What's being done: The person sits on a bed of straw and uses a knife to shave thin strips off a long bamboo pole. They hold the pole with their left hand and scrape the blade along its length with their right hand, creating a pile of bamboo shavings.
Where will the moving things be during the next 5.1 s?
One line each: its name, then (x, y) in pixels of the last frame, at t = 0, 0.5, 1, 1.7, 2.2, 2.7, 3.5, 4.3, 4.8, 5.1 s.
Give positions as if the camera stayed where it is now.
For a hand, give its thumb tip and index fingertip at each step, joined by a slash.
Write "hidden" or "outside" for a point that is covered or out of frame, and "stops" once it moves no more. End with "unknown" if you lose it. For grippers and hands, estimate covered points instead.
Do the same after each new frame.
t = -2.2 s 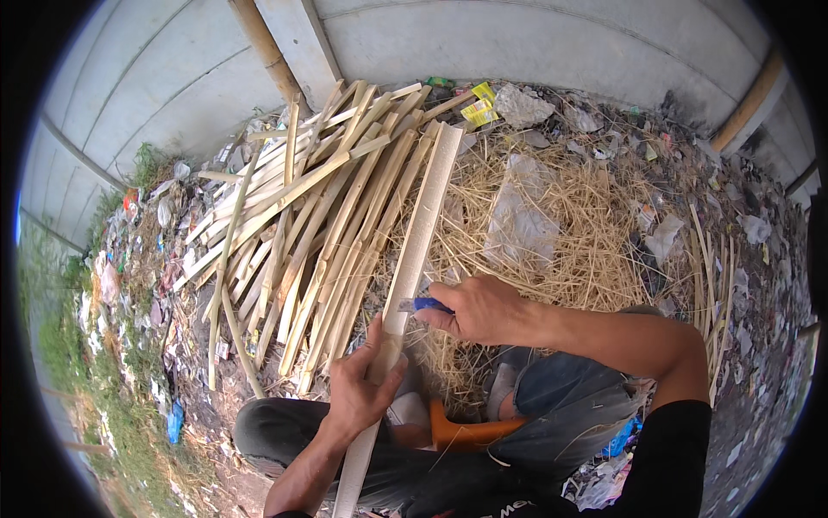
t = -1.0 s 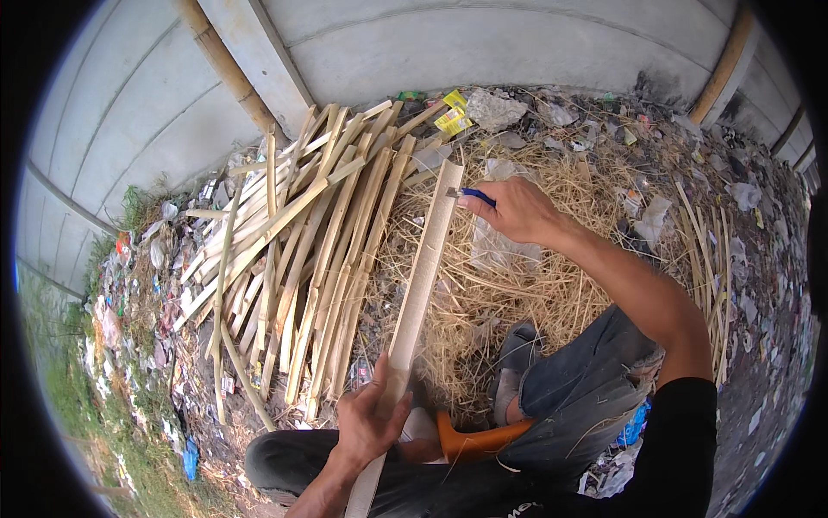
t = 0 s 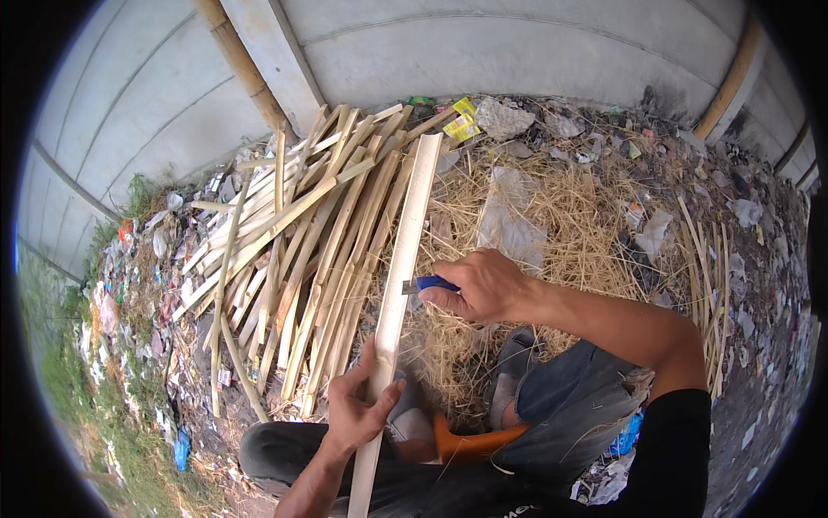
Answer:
long split bamboo strip: (392, 317) (422, 322) (410, 321) (425, 335) (408, 334) (409, 327) (397, 337) (396, 346) stops
blue-handled utility knife: (433, 282) (509, 164) (511, 164) (516, 162) (471, 192) (460, 216) (423, 321) (421, 329) (427, 338) (422, 335)
left hand: (400, 386)/(372, 343) (417, 404)/(393, 358) (397, 400)/(396, 352) (411, 405)/(414, 370) (398, 397)/(399, 363) (399, 392)/(400, 351) (399, 384)/(398, 353) (400, 381)/(404, 355) (402, 383)/(402, 353) (402, 380)/(397, 346)
right hand: (425, 298)/(452, 289) (498, 162)/(515, 185) (503, 169)/(515, 181) (507, 163)/(525, 189) (462, 204)/(478, 227) (452, 223)/(474, 248) (405, 331)/(448, 343) (403, 342)/(448, 351) (407, 373)/(447, 357) (423, 347)/(442, 334)

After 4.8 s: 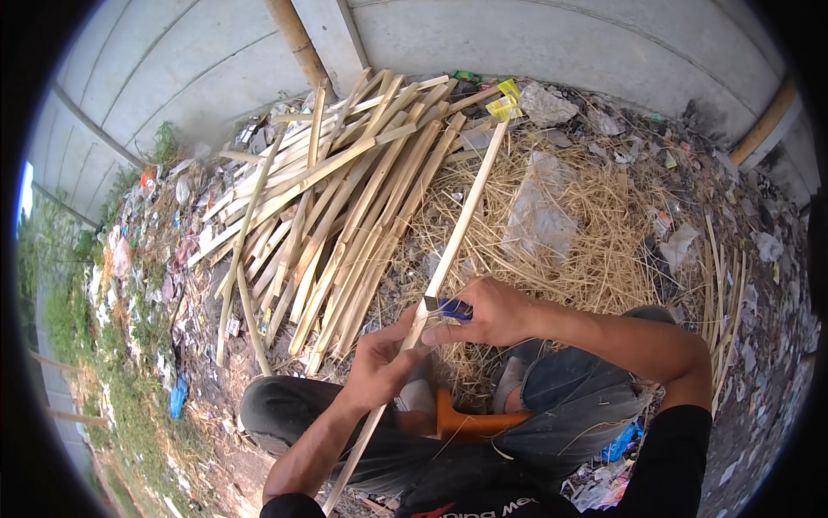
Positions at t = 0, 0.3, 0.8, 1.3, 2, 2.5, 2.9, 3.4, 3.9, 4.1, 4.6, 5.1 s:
long split bamboo strip: (420, 315) (418, 316) (421, 322) (421, 323) (422, 307) (360, 283) (316, 272) (125, 312) (327, 285) (397, 296) (412, 297) (421, 307)
blue-handled utility knife: (453, 308) (447, 305) (451, 306) (450, 314) (450, 320) (507, 316) (629, 203) (636, 152) (576, 141) (483, 242) (449, 285) (475, 218)
left hand: (420, 352)/(422, 321) (420, 348)/(418, 313) (421, 349)/(425, 317) (423, 348)/(425, 315) (421, 340)/(414, 301) (360, 301)/(352, 275) (316, 290)/(308, 262) (83, 262)/(87, 241) (318, 307)/(318, 273) (390, 316)/(388, 286) (409, 321)/(409, 296) (409, 336)/(418, 315)
right hand: (429, 341)/(469, 331) (447, 318)/(468, 307) (427, 310)/(481, 331) (423, 325)/(470, 335) (427, 332)/(472, 343) (501, 334)/(541, 327) (599, 190)/(632, 213) (626, 147)/(638, 169) (575, 147)/(581, 160) (474, 264)/(492, 250) (444, 290)/(465, 277) (457, 249)/(476, 245)

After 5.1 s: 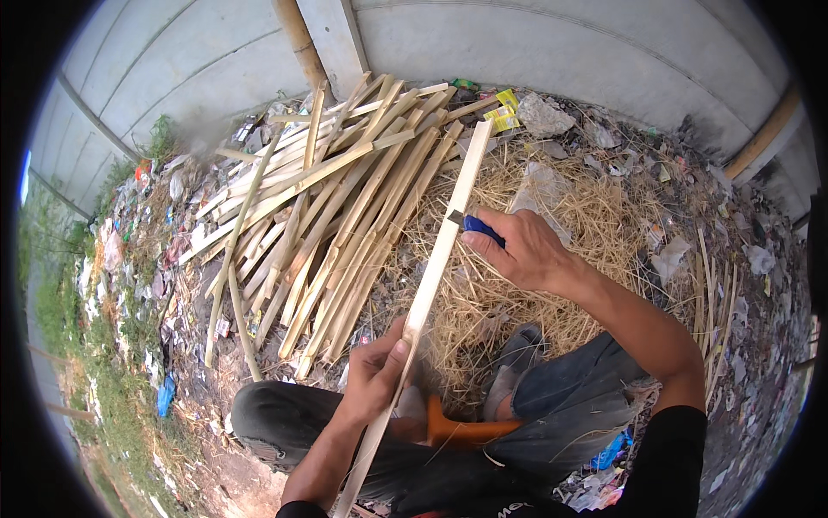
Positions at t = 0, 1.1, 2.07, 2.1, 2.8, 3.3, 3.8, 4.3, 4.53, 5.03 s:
long split bamboo strip: (419, 313) (433, 309) (430, 303) (426, 305) (448, 308) (434, 302) (432, 308) (455, 317) (458, 316) (445, 309)
blue-handled utility knife: (477, 227) (472, 269) (454, 320) (458, 300) (573, 165) (475, 291) (465, 297) (616, 146) (580, 166) (508, 238)
left hand: (407, 342)/(416, 321) (417, 351)/(414, 322) (417, 353)/(407, 326) (415, 353)/(405, 326) (429, 363)/(418, 337) (423, 353)/(412, 329) (419, 353)/(408, 332) (429, 371)/(422, 344) (435, 371)/(426, 344) (435, 374)/(419, 334)
right hand: (458, 256)/(476, 253) (455, 286)/(481, 286) (452, 311)/(473, 303) (451, 314)/(471, 303) (555, 159)/(564, 193) (464, 303)/(491, 302) (457, 311)/(487, 312) (610, 139)/(611, 177) (567, 161)/(570, 188) (496, 248)/(510, 250)

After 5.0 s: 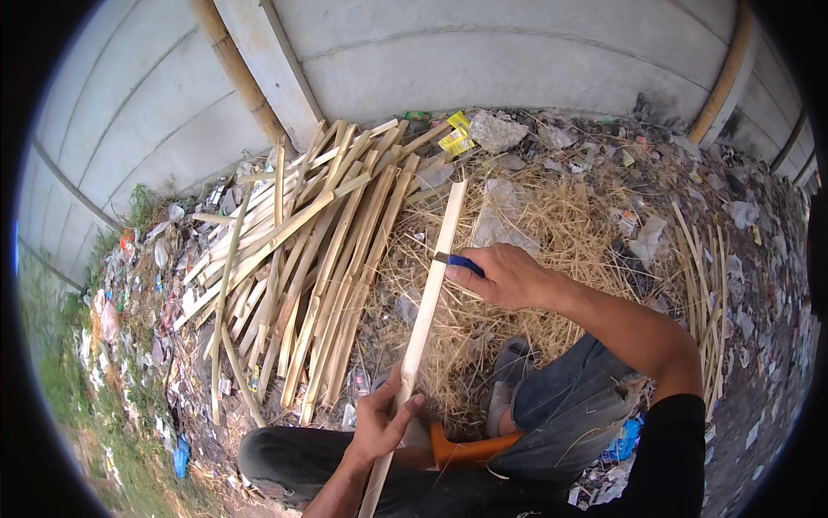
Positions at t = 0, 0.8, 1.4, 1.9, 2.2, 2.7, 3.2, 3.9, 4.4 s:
long split bamboo strip: (418, 339) (412, 356) (415, 359) (437, 351) (433, 351) (416, 352) (410, 360) (265, 346) (93, 268)
blue-handled utility knife: (462, 263) (430, 324) (456, 237) (528, 153) (499, 200) (441, 303) (446, 274) (527, 161) (441, 287)
left hand: (418, 401)/(398, 366) (411, 385)/(418, 400) (412, 393)/(416, 402) (418, 409)/(424, 413) (420, 406)/(420, 420) (412, 398)/(414, 401) (407, 397)/(400, 369) (275, 401)/(300, 386) unknown
right hand: (450, 275)/(468, 273) (421, 334)/(454, 334) (441, 251)/(468, 270) (512, 159)/(528, 193) (481, 199)/(497, 229) (419, 324)/(442, 323) (427, 295)/(457, 305) (520, 161)/(539, 192) (420, 319)/(445, 310)

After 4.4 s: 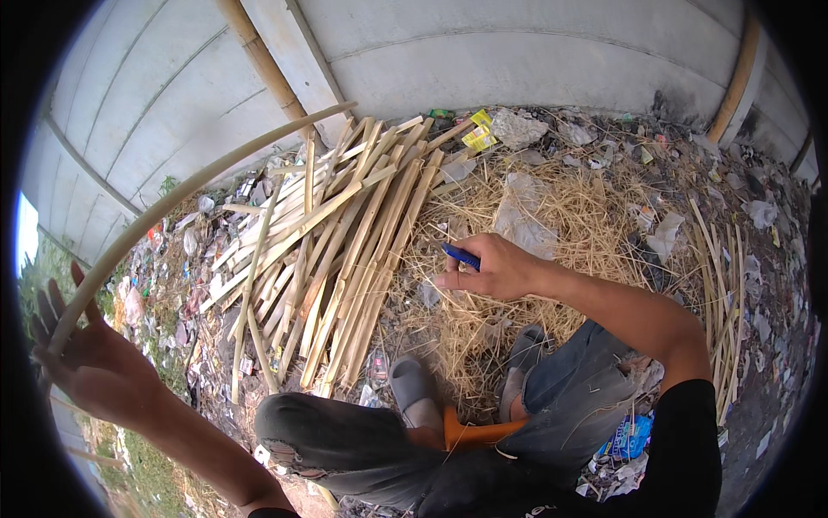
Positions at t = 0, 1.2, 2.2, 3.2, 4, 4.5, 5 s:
long split bamboo strip: (149, 218) (448, 244) (439, 289) (479, 298) (448, 293) (440, 262) (418, 274)
blue-handled utility knife: (462, 256) (502, 195) (468, 183) (553, 152) (561, 143) (480, 201) (427, 297)
right hand: (441, 282)/(465, 280) (494, 203)/(494, 213) (481, 198)/(492, 197) (558, 169)/(567, 171) (542, 131)/(537, 153) (465, 218)/(485, 224) (444, 301)/(457, 294)

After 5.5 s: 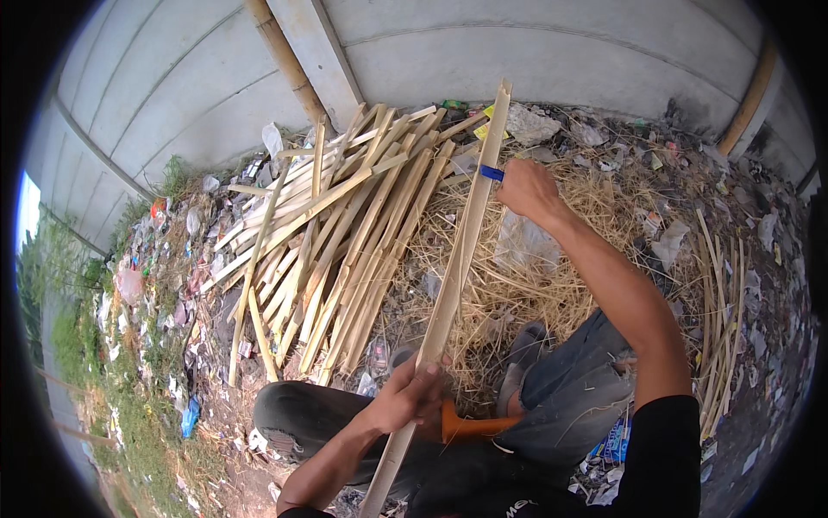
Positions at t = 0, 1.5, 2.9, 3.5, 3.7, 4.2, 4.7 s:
long split bamboo strip: (452, 291) (458, 271) (496, 293) (411, 282) (414, 279) (460, 302) (387, 306)
blue-handled utility knife: (492, 174) (509, 159) (585, 141) (470, 217) (428, 302) (507, 161) (573, 166)
left hand: (433, 366)/(448, 364) (409, 402)/(428, 399) (416, 453)/(422, 436) (417, 339)/(426, 321) (419, 330)/(423, 326) (440, 392)/(446, 372) (386, 408)/(390, 397)
right hand: (507, 186)/(514, 184) (511, 180)/(527, 185) (582, 157)/(592, 161) (477, 228)/(492, 231) (443, 307)/(457, 303) (519, 178)/(523, 179) (571, 177)/(584, 180)

